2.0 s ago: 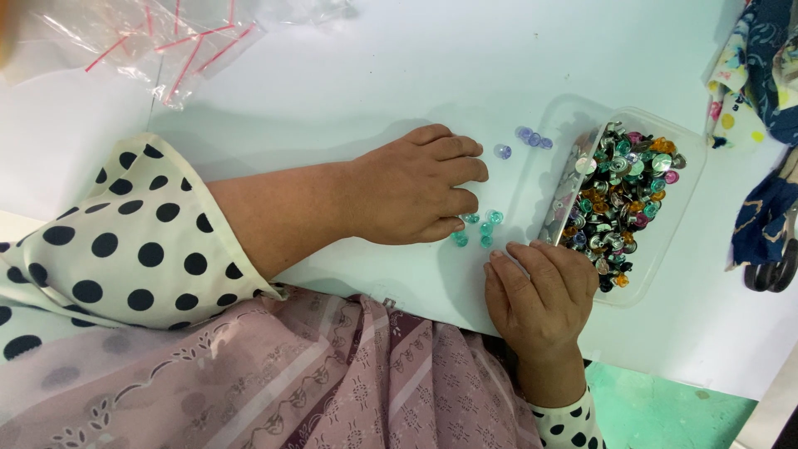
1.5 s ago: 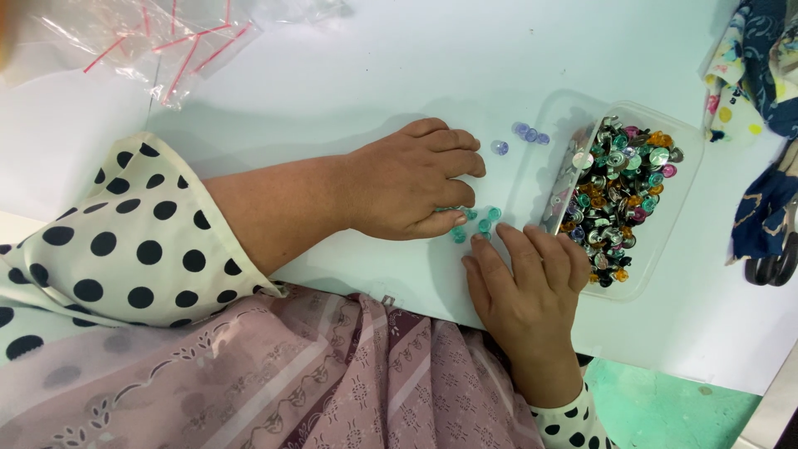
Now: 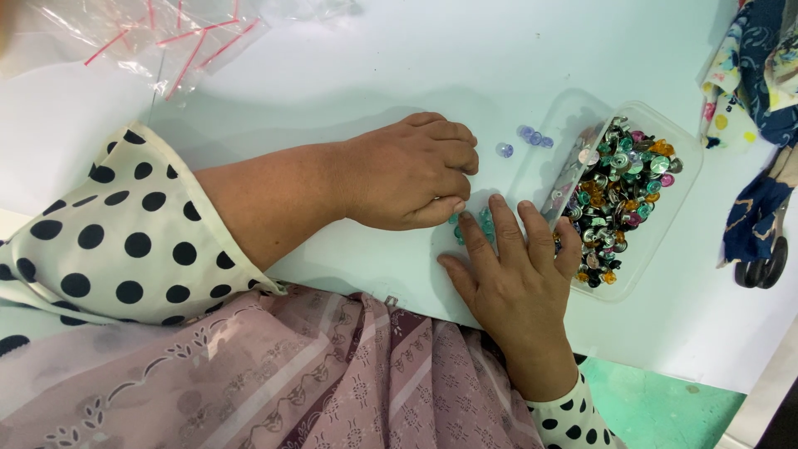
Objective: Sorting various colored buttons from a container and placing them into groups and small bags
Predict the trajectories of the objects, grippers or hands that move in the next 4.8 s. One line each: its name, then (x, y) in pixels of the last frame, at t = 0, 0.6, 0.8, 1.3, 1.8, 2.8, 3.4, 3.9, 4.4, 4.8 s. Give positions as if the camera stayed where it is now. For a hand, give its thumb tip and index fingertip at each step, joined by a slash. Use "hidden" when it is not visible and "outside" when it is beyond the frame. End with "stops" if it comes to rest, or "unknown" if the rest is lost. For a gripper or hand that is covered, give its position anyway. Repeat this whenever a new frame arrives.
left hand: (458, 207)/(454, 200) (458, 214)/(462, 195) (456, 216)/(461, 197) (453, 210)/(460, 189) (447, 210)/(462, 189) (444, 208)/(464, 184) (442, 206)/(462, 186) (440, 208)/(458, 189) (425, 241)/(460, 193) (432, 236)/(453, 195)
right hand: (440, 249)/(467, 214) (445, 251)/(472, 220) (447, 250)/(472, 222) (450, 250)/(472, 227) (450, 249)/(472, 225) (469, 266)/(485, 250) unknown

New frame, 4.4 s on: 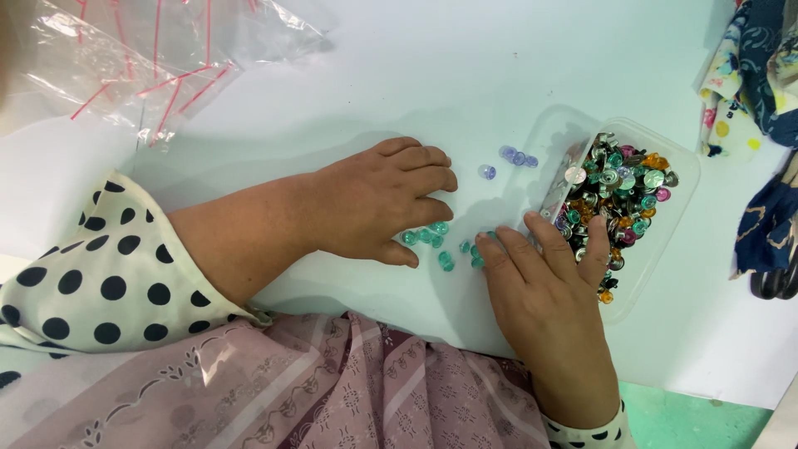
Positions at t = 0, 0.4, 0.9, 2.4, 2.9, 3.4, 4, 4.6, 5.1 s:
small clear zip bag with red strip: hidden hidden hidden (497, 137) (488, 164) (490, 155) (481, 174) (458, 185) (452, 195)
left hand: (410, 264)/(442, 215) (417, 259)/(436, 218) (311, 272)/(308, 219) (487, 144)/(478, 139) (496, 162)/(500, 151) (492, 148)/(477, 151) (458, 189)/(498, 147) (436, 186)/(470, 161) (442, 186)/(475, 168)
right hand: (489, 254)/(483, 240) (466, 263)/(459, 259) (338, 275)/(324, 259) (538, 166)/(545, 116) (496, 170)/(506, 165) (507, 170)/(514, 155) (480, 183)/(485, 188) (454, 201)/(461, 185) (428, 218)/(449, 179)

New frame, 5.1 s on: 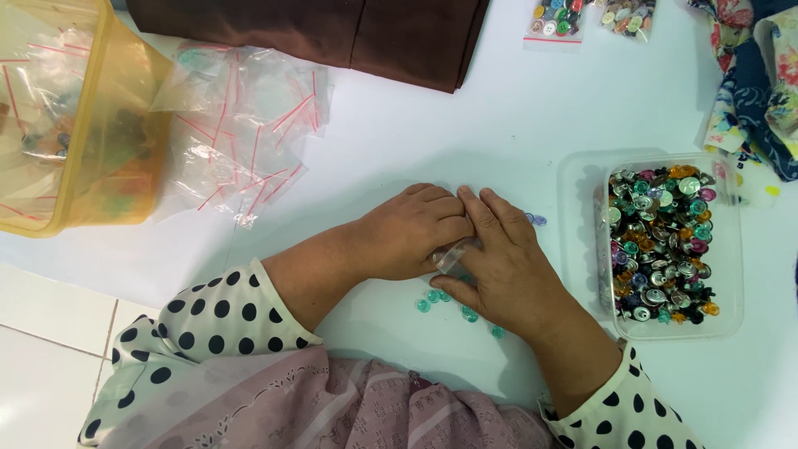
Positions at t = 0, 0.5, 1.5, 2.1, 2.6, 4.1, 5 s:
teal translucent buttons: (449, 303) (449, 303) (449, 303) (449, 303) (449, 303) (433, 292) (451, 311)
small clear zip bag with red strip: (454, 256) (454, 258) (456, 252) (454, 250) (453, 249) (450, 251) (464, 269)
left hand: (445, 249)/(471, 232) (446, 249)/(471, 235) (444, 244)/(468, 232) (446, 246)/(468, 232) (446, 244)/(469, 232) (452, 244)/(469, 233) (467, 274)/(489, 248)
right hand: (433, 275)/(450, 242) (434, 280)/(448, 240) (456, 301)/(457, 269) (444, 309)/(452, 280) (444, 305)/(446, 277) (450, 309)/(447, 284) (427, 326)/(445, 328)

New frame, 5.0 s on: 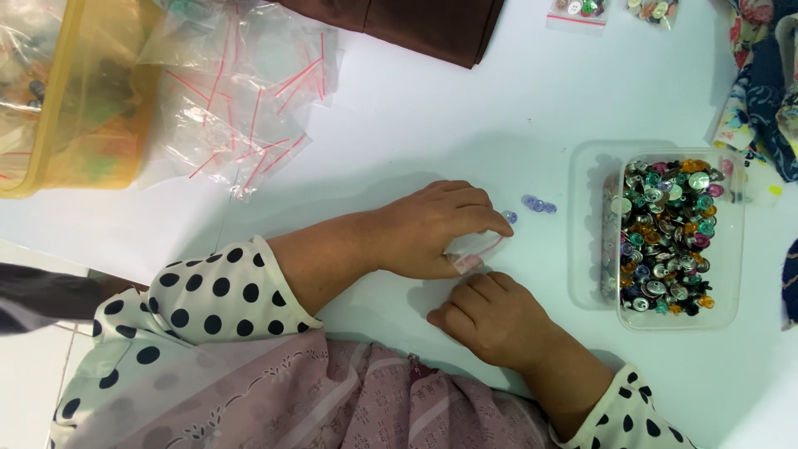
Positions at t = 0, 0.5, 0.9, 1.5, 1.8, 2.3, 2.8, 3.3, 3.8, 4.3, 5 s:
teal translucent buttons: (488, 297) (508, 306) (558, 301) (535, 291) (517, 267) (497, 240) (485, 220) (472, 211) (474, 208) (479, 219) (488, 233)
small clear zip bag with red strip: (475, 252) (472, 256) (491, 267) (496, 274) (495, 272) (486, 257) (476, 237) (471, 226) (471, 223) (476, 233) (483, 251)
left hand: (478, 258)/(503, 232) (479, 261)/(489, 245) (499, 279)/(503, 257) (501, 284)/(509, 261) (503, 286)/(509, 261) (498, 272)/(503, 247) (489, 252)/(493, 226) (489, 245)/(492, 213) (486, 245)/(491, 219) (488, 255)/(492, 232) (492, 268)/(495, 241)
right hand: (433, 309)/(452, 311) (473, 299)/(496, 310) (626, 278)/(586, 281) (615, 282)/(576, 284) (606, 286)/(574, 292) (485, 351)/(485, 338) (483, 346)/(467, 332) (447, 292)/(451, 256) (499, 341)/(466, 312) (500, 322)/(485, 308) (483, 263)/(475, 261)

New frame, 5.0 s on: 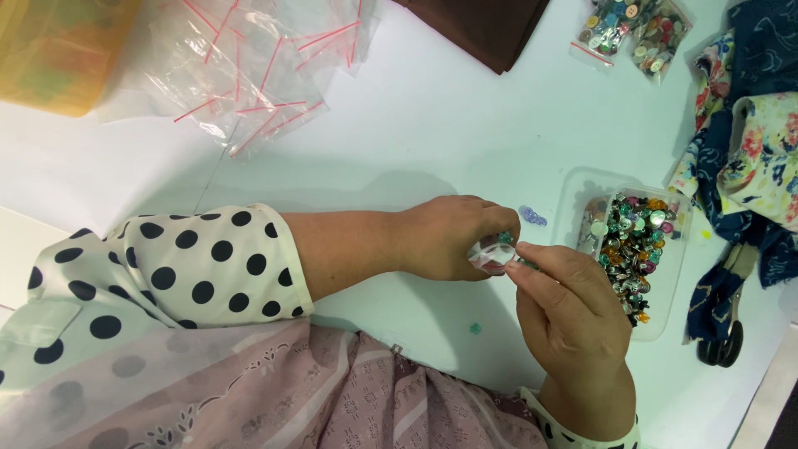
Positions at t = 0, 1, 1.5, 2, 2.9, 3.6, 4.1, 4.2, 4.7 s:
teal translucent buttons: (503, 238) hidden hidden hidden hidden (480, 237) (477, 221) stops
small clear zip bag with red strip: (494, 254) (488, 260) (488, 265) (490, 256) (491, 249) (494, 240) (503, 225) (506, 224) (521, 226)
left hand: (501, 273)/(506, 247) (495, 279)/(501, 257) (491, 280)/(499, 262) (493, 276)/(501, 252) (500, 272)/(504, 244) (499, 263)/(511, 236) (502, 232)/(510, 222) (504, 223)/(508, 222) (514, 219)/(523, 225)
right hand: (521, 270)/(513, 267) (520, 247)/(512, 243) (517, 265)/(518, 261) (471, 346)/(472, 322) (506, 262)/(519, 241) (511, 245)/(513, 242) (533, 235)/(531, 235) (527, 237)/(531, 231) (536, 235)/(539, 235)

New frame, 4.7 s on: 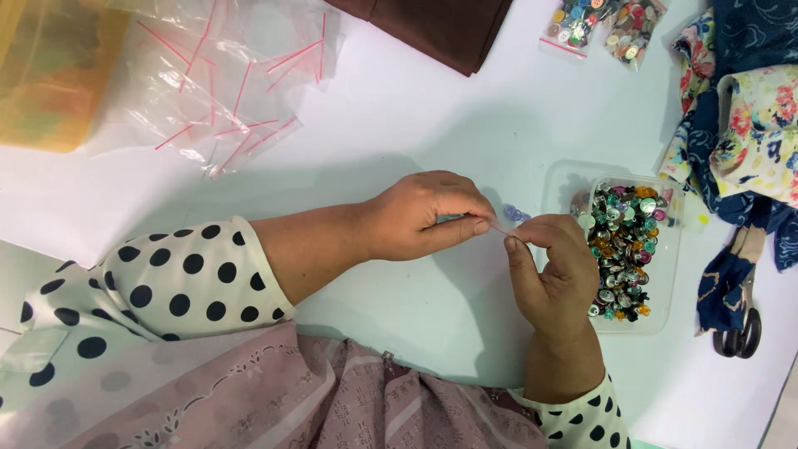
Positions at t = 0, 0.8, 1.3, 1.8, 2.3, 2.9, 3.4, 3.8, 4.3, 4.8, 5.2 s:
teal translucent buttons: (449, 220) (449, 230) (448, 236) hidden hidden outside hidden hidden hidden hidden hidden
small clear zip bag with red strip: (489, 226) (490, 230) (476, 236) (490, 264) (380, 313) outside hidden hidden hidden hidden hidden
left hand: (484, 219)/(494, 225) (488, 228)/(485, 236) (479, 232)/(472, 239) (478, 260)/(469, 258) (378, 306)/(383, 291) outside (347, 313)/(354, 302) (549, 257)/(583, 237) (545, 313)/(591, 309) (565, 292)/(586, 303) (559, 289)/(578, 299)
right hand: (513, 235)/(515, 234) (492, 240)/(496, 238) (487, 248)/(489, 245) (507, 259)/(506, 256) (414, 294)/(407, 294) outside (365, 322)/(347, 322) (673, 247)/(668, 239) (648, 242)/(637, 214) (635, 298)/(603, 278) (650, 273)/(618, 247)

